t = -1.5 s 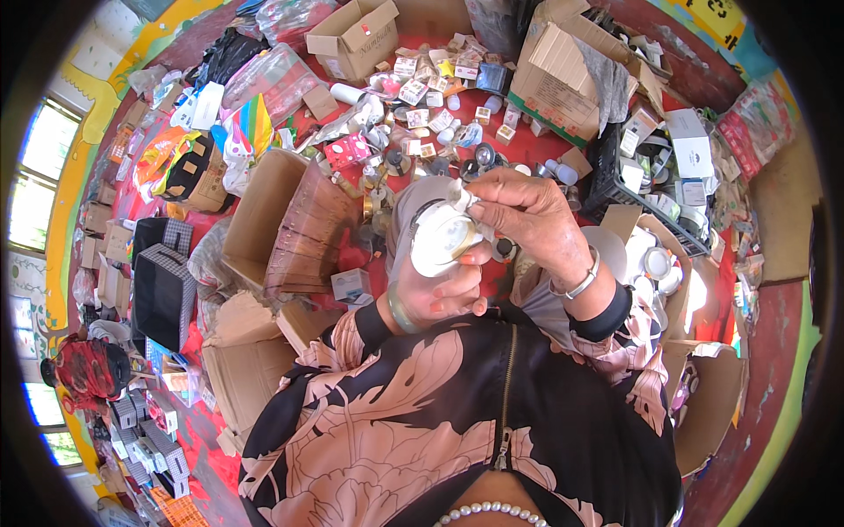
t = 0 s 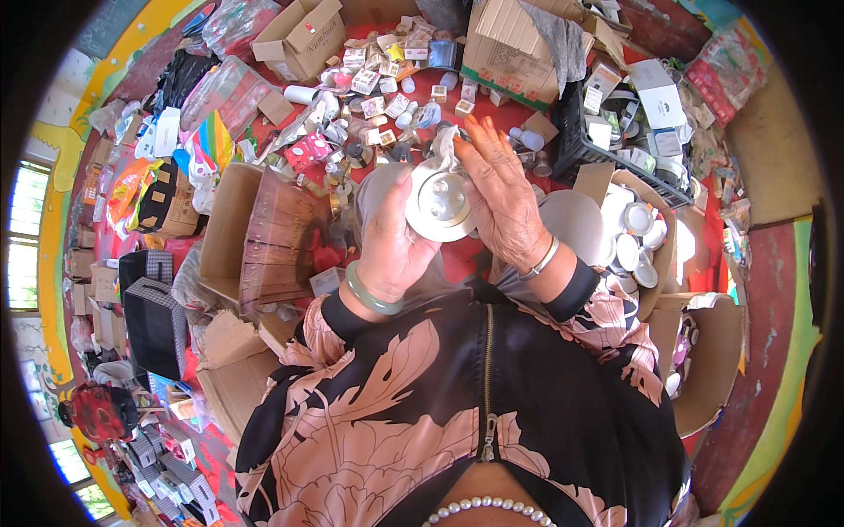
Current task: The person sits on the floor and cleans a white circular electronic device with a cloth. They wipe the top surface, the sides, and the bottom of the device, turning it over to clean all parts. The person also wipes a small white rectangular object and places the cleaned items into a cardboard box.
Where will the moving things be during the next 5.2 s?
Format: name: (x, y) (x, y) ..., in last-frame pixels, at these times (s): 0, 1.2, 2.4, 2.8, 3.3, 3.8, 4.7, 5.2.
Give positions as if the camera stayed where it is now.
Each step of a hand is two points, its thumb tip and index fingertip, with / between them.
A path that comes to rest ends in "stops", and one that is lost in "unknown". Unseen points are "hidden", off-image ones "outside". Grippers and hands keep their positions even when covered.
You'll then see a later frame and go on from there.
round white LED downlight: (442, 202) (430, 191) (366, 274) (367, 273) (352, 272) (346, 274) (362, 294) (375, 286)
off-white cleaning cloth: (447, 145) (456, 181) (399, 160) (389, 177) (389, 200) (390, 224) (405, 203) (395, 211)
white and blue rectangular LED driver: hidden hidden (400, 179) (406, 156) (404, 175) (424, 193) (460, 224) (443, 223)
left hand: (395, 177)/(435, 161) (372, 174)/(422, 152) (366, 267)/(376, 251) (373, 265)/(382, 251) (373, 291)/(373, 255) (362, 288)/(366, 254) (356, 286)/(379, 265) (391, 270)/(384, 233)
right hand: (470, 182)/(459, 145) (479, 197)/(472, 182) (419, 165)/(408, 159) (410, 187)/(394, 178) (392, 246)/(379, 241) (405, 223)/(396, 218) (405, 206)/(406, 212) (383, 207)/(390, 215)

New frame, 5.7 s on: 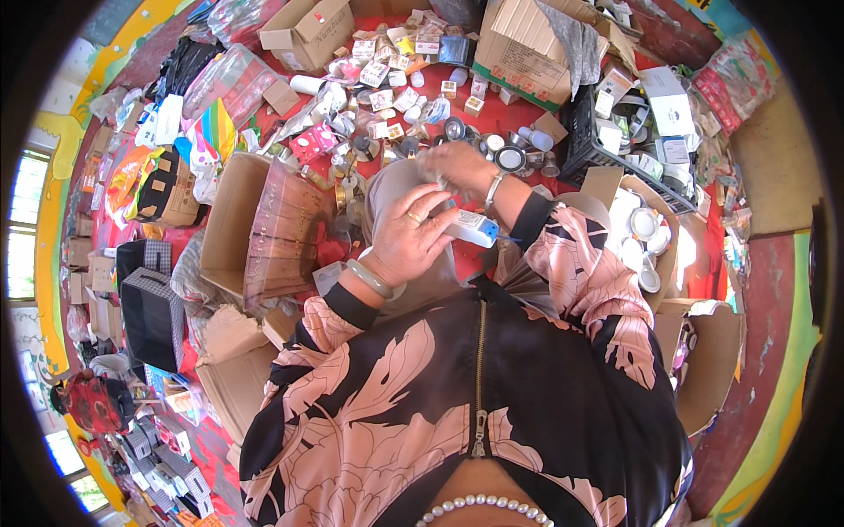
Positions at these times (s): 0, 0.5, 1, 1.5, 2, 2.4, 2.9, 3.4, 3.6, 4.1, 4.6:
off-white cleaning cloth: (430, 171) (499, 174) (470, 179) (463, 173) (492, 152) (411, 196) (460, 126) (457, 148) (411, 147) hidden hidden
white and blue rectangular LED driver: (470, 228) (464, 200) (456, 201) (449, 199) (427, 160) (436, 159) (440, 173) (407, 166) (414, 178) (426, 177) (432, 166)
left hand: (446, 237)/(456, 211) (453, 222)/(446, 194) (453, 216)/(447, 192) (452, 215)/(437, 184) (425, 182)/(426, 163) (410, 182)/(425, 171) (414, 183)/(437, 178) (386, 172)/(419, 172) (388, 175)/(417, 172) (401, 180)/(431, 189) (398, 182)/(430, 180)
right hand: (419, 166)/(422, 172) (507, 169)/(503, 160) (479, 189)/(475, 180) (475, 185)/(467, 171) (508, 150)/(501, 133) (440, 210)/(418, 194) (486, 134)/(474, 121) (468, 141)/(463, 122) (429, 163)/(417, 152) (443, 193)/(425, 184) (439, 208)/(428, 198)

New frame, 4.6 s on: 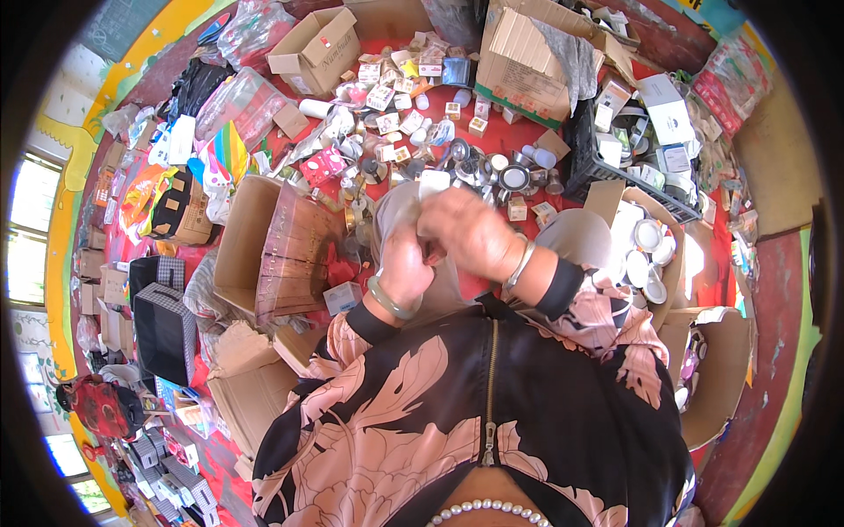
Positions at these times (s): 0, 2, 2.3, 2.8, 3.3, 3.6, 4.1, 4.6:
off-white cleaning cloth: hidden (436, 283) (455, 188) (454, 236) (456, 239) (469, 243) (482, 222) (523, 180)
white and blue rectangular LED driver: (434, 188) (402, 215) (403, 220) hidden hidden hidden (459, 227) (472, 224)
left hand: (402, 204)/(433, 201) (394, 211)/(421, 210) (401, 212)/(419, 222) (439, 222)/(452, 205) (455, 237)/(462, 217) (446, 235)/(462, 216) (469, 233)/(455, 213) (479, 234)/(464, 210)
right hand: (441, 228)/(429, 219) (441, 270)/(429, 269) (483, 158)/(472, 147) (458, 211)/(450, 197) (460, 215)/(455, 207) (467, 221)/(456, 211) (481, 197)/(472, 191) (543, 169)/(542, 153)

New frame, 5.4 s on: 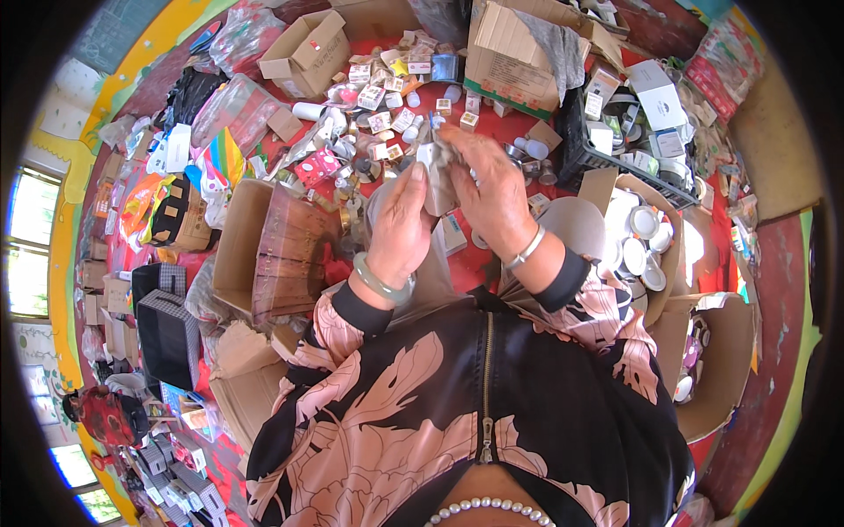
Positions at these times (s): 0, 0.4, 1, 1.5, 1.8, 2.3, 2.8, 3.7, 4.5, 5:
off-white cleaning cloth: (438, 174) (430, 238) (426, 197) (447, 192) (497, 159) (456, 190) (469, 199) (465, 185) (446, 205) (501, 134)
white and blue rectangular LED driver: (425, 155) (406, 169) (397, 185) (437, 199) (434, 186) (455, 170) (473, 173) (488, 174) (453, 172) (479, 198)
left hand: (414, 171)/(438, 150) (385, 165)/(403, 158) (384, 183)/(397, 178) (415, 186)/(430, 183) (430, 167)/(440, 166) (435, 153)/(463, 159) (452, 159)/(478, 163) (467, 179)/(486, 176) (435, 163)/(464, 162) (456, 176)/(484, 172)
right hand: (459, 167)/(447, 137) (439, 212)/(424, 202) (435, 191)/(425, 172) (453, 180)/(451, 170) (509, 149)/(507, 140) (471, 229)/(453, 204) (484, 209)/(477, 196) (491, 191)/(485, 184) (467, 208)/(463, 202) (510, 150)/(509, 141)

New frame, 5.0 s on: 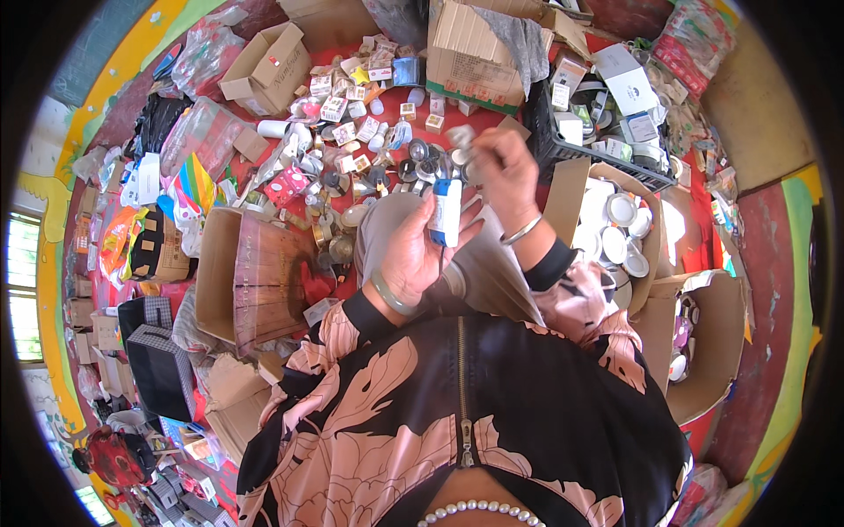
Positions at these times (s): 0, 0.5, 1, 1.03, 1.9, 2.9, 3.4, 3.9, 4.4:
off-white cleaning cloth: (463, 142) (457, 160) (428, 199) (428, 199) (481, 216) (461, 196) (416, 220) hidden hidden
white and blue rectangular LED driver: (446, 211) (440, 190) (420, 203) (418, 204) (389, 223) (398, 209) (394, 209) (437, 205) (449, 201)
left hand: (419, 193)/(448, 185) (459, 218)/(446, 168) (451, 223)/(439, 186) (451, 222)/(438, 187) outside (384, 201)/(376, 185) (370, 193)/(379, 177) (209, 365)/(161, 263) (239, 216)/(248, 178)
right hand: (474, 158)/(472, 150) (477, 177)/(470, 160) (455, 206)/(442, 196) (454, 207)/(443, 198) (480, 203)/(479, 193) (468, 180)/(460, 168) (438, 242)/(419, 235) (452, 216)/(445, 197) (461, 212)/(455, 192)

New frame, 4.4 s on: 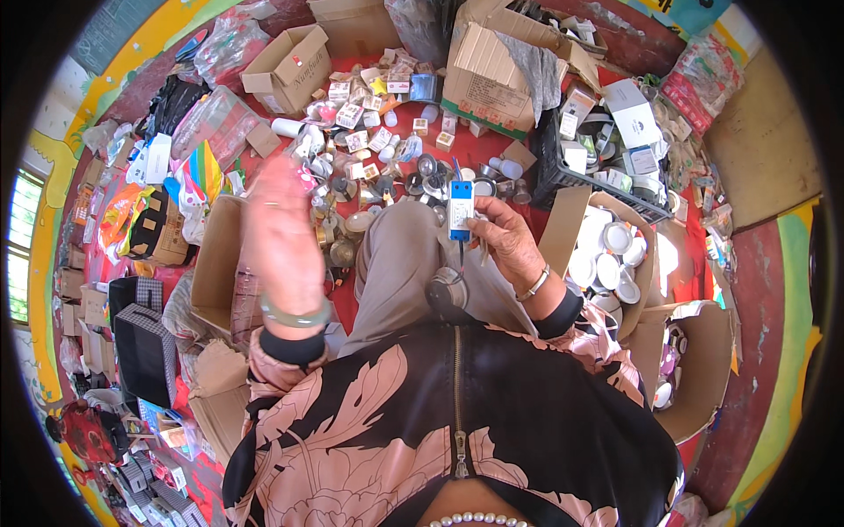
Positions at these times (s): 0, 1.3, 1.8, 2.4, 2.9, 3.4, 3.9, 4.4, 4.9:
round white LED downlight: (448, 290) (448, 290) (448, 290) (448, 290) (448, 290) (466, 212) (448, 232) (446, 219) (436, 228)
off-white cleaning cloth: hidden (428, 257) (432, 196) (432, 252) (447, 261) (491, 169) (507, 182) (503, 204) (437, 209)
white and blue rectangular LED driver: (460, 211) (409, 202) (395, 202) (418, 200) (418, 204) (424, 94) (501, 163) (529, 186) hidden
left hand: (265, 196)/(276, 164) (396, 200)/(420, 187) (375, 196)/(394, 185) (411, 193)/(412, 181) (408, 193)/(415, 183) (412, 196)/(452, 186) (396, 184)/(474, 198) (395, 189)/(454, 178) (392, 201)/(448, 182)
right hand: (470, 222)/(465, 204) (454, 242)/(443, 234) (451, 232)/(432, 218) (434, 233)/(417, 217) (441, 258)/(439, 255) (511, 135)/(475, 127) (521, 167)/(506, 179) (512, 195)/(518, 175) (454, 237)/(443, 217)

